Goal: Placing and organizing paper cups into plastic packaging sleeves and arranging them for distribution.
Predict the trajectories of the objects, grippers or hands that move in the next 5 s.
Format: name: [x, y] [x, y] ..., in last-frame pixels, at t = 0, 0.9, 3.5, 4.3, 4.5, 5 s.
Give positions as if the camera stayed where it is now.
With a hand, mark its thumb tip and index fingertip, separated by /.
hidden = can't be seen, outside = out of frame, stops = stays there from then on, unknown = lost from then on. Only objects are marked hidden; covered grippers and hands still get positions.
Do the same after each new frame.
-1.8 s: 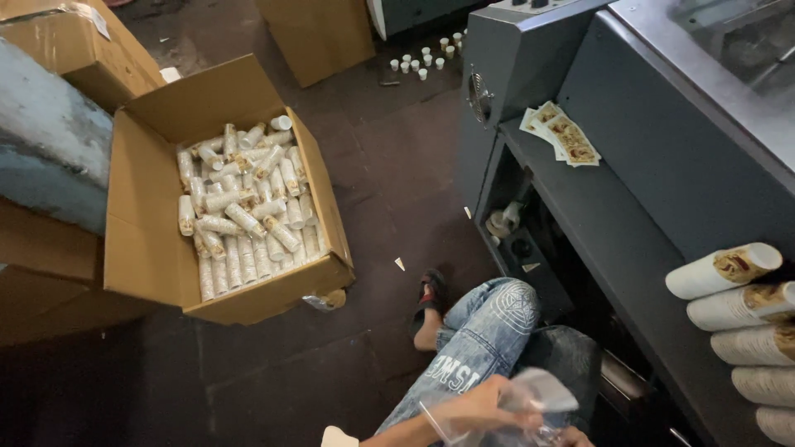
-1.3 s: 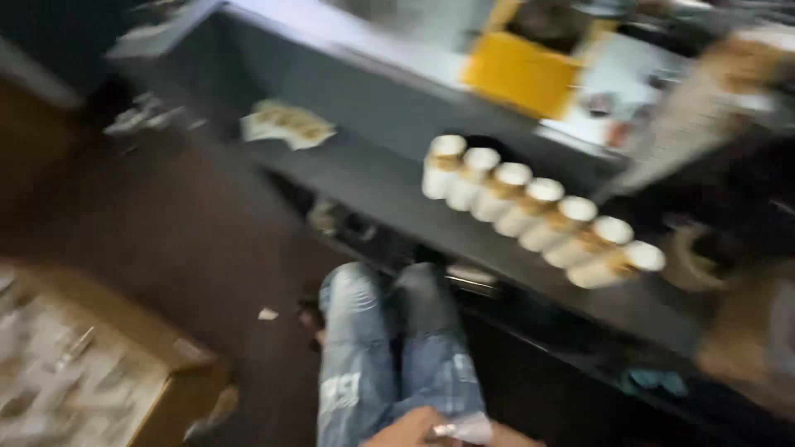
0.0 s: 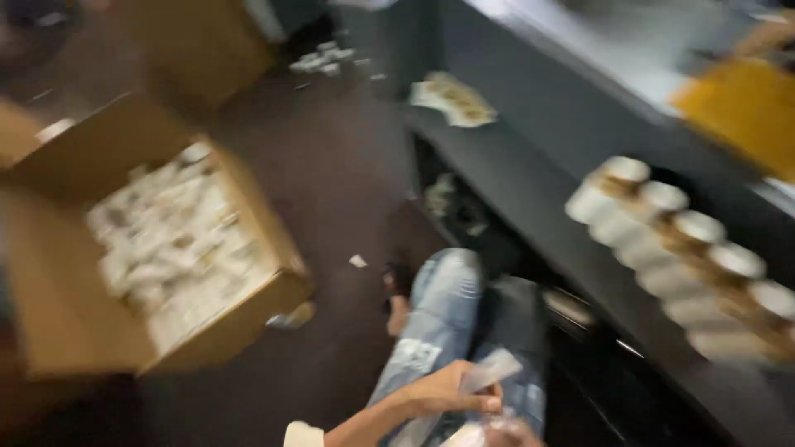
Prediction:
bundle of clear plastic sleeves: [472, 387] [264, 366] [516, 389] [568, 397] [549, 368] [468, 369]
short stack of paper cups: [470, 436] [98, 244] hidden hidden hidden hidden
short stack of paper cups: [739, 344] [739, 344] [739, 344] [617, 407] [472, 419] [484, 397]
clear plastic sleeve: [487, 431] [97, 245] hidden hidden hidden hidden
clear plastic sleeve: hidden hidden [488, 441] [669, 395] [488, 419] [484, 388]
left hand: [496, 402]/[495, 399] [244, 322]/[260, 306] [531, 415]/[526, 427] [602, 379]/[605, 383] [554, 390]/[550, 393] [471, 388]/[482, 387]
right hand: [509, 421]/[485, 415] [534, 356]/[514, 343] outside/[582, 446] [640, 395]/[657, 383] [550, 444]/[563, 434] [520, 366]/[518, 349]

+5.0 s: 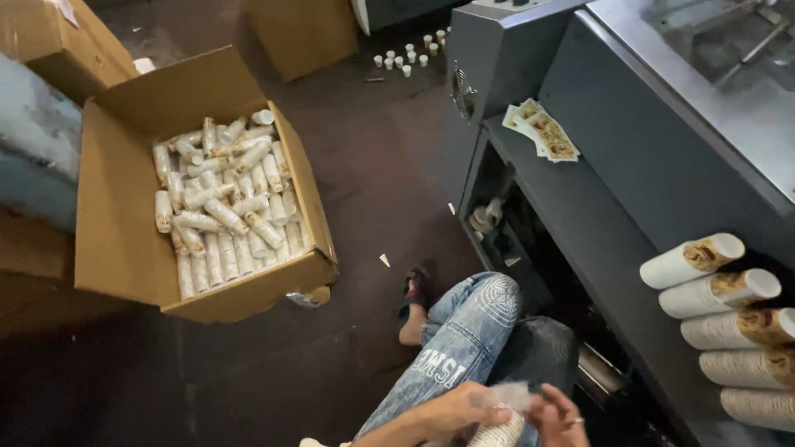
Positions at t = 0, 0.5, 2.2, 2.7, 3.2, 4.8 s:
bundle of clear plastic sleeves: [503, 399] [304, 325] [498, 386] [497, 401] [551, 438] [458, 385]
short stack of paper cups: [497, 431] [279, 241] hidden hidden hidden hidden
clear plastic sleeve: [503, 422] [279, 241] hidden hidden hidden hidden
clear plastic sleeve: hidden hidden [514, 424] [489, 422] outside [475, 403]
left hand: [506, 418]/[511, 420] [287, 287]/[304, 272] [518, 410]/[519, 410] [510, 422]/[503, 425] outside [450, 403]/[459, 394]
right hand: [538, 411]/[538, 393] [537, 426]/[532, 412] [528, 414]/[526, 390] [549, 436]/[531, 442] outside unknown

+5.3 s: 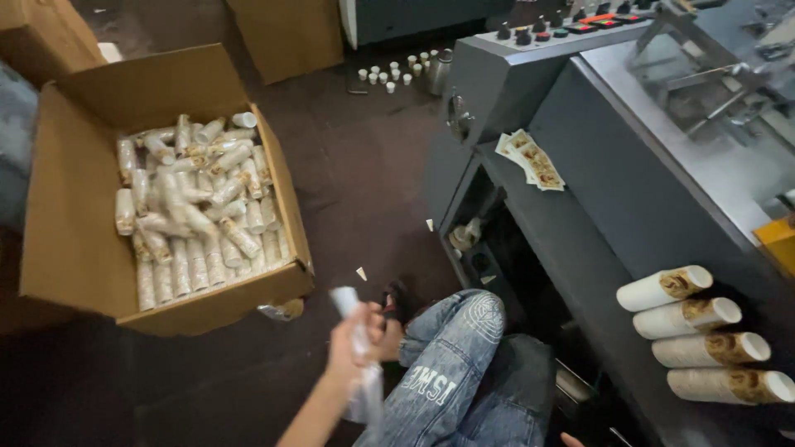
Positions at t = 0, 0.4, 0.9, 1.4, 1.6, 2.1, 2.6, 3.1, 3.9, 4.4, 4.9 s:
bundle of clear plastic sleeves: [360, 354] [485, 378] [477, 390] [485, 392] [486, 393] [482, 399] stops
left hand: [361, 308]/[373, 310] [510, 344]/[520, 356] [503, 356]/[513, 366] [510, 358]/[518, 367] [509, 359]/[517, 369] [509, 363]/[515, 373] stops

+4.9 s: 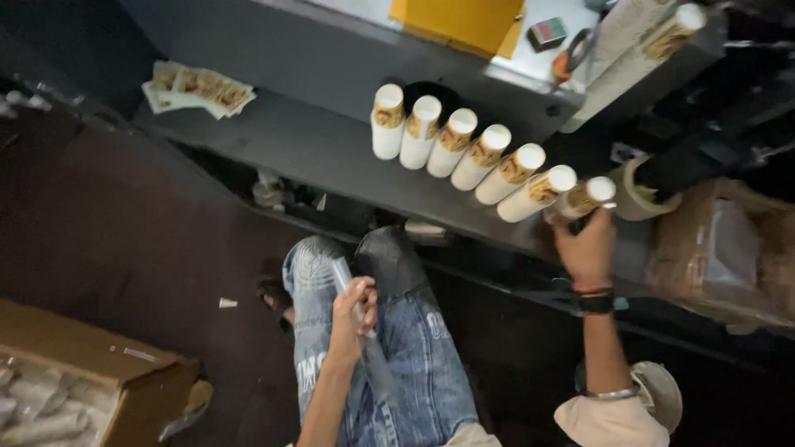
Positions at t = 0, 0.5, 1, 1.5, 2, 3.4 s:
tall stack of paper cups: [581, 201] [724, 16] hidden hidden hidden hidden
tall stack of paper cups: [634, 68] [634, 68] [679, 128] [636, 195] [644, 183] [629, 222]
right hand: [549, 213]/[586, 191] [679, 36]/outside [618, 156]/[664, 140] [556, 223]/[583, 201] [568, 212]/[601, 184] [588, 237]/[617, 220]

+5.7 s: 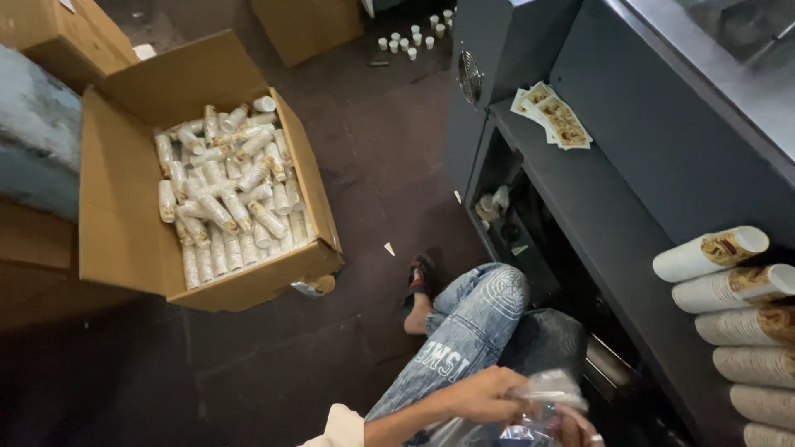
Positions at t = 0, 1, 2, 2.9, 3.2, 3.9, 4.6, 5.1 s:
bundle of clear plastic sleeves: [497, 410] [524, 406] outside [466, 387] [471, 388] [436, 399] [518, 395] [525, 392]
short stack of paper cups: hidden hidden outside [474, 432] [463, 442] [202, 167] [226, 163] [226, 163]
clear plastic sleeve: [547, 397] [482, 437] outside [485, 426] [470, 434] [202, 167] [226, 163] [226, 163]
left hand: [521, 408]/[528, 412] [552, 425]/[543, 435] outside [481, 411]/[486, 408] [481, 409]/[494, 402] [483, 364]/[493, 367] [536, 420]/[534, 421] [537, 428]/[537, 384]

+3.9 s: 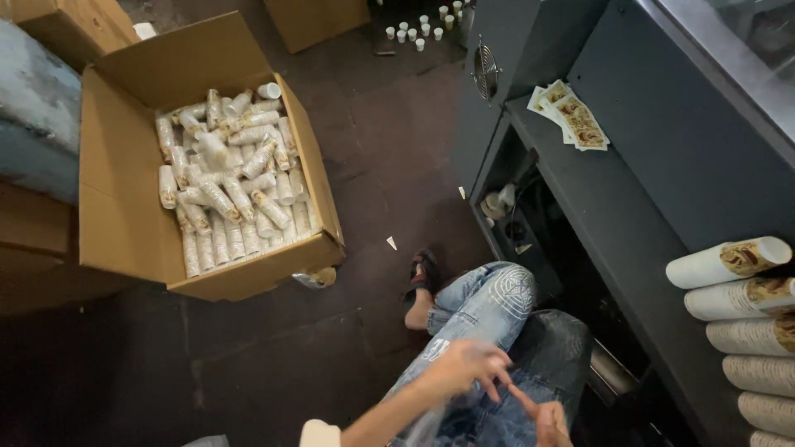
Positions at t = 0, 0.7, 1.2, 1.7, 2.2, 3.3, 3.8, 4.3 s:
bundle of clear plastic sleeves: [445, 391] [527, 389] [532, 387] [508, 397] [529, 400] outside [677, 445] [509, 398]
short stack of paper cups: [216, 151] [234, 149] stops
clear plastic sleeve: [216, 151] [234, 149] stops
clear plastic sleeve: hidden hidden hidden [549, 391] [533, 431] outside outside outside
left hand: [493, 357]/[501, 361] [546, 413]/[543, 415] [546, 422]/[546, 378] [539, 412]/[535, 407] [558, 419]/[566, 422] outside outside [522, 431]/[522, 424]
right hand: [550, 413]/[530, 400] [532, 415]/[551, 379] [542, 407]/[554, 387] [557, 415]/[562, 414] [573, 427]/[571, 404] outside outside unknown

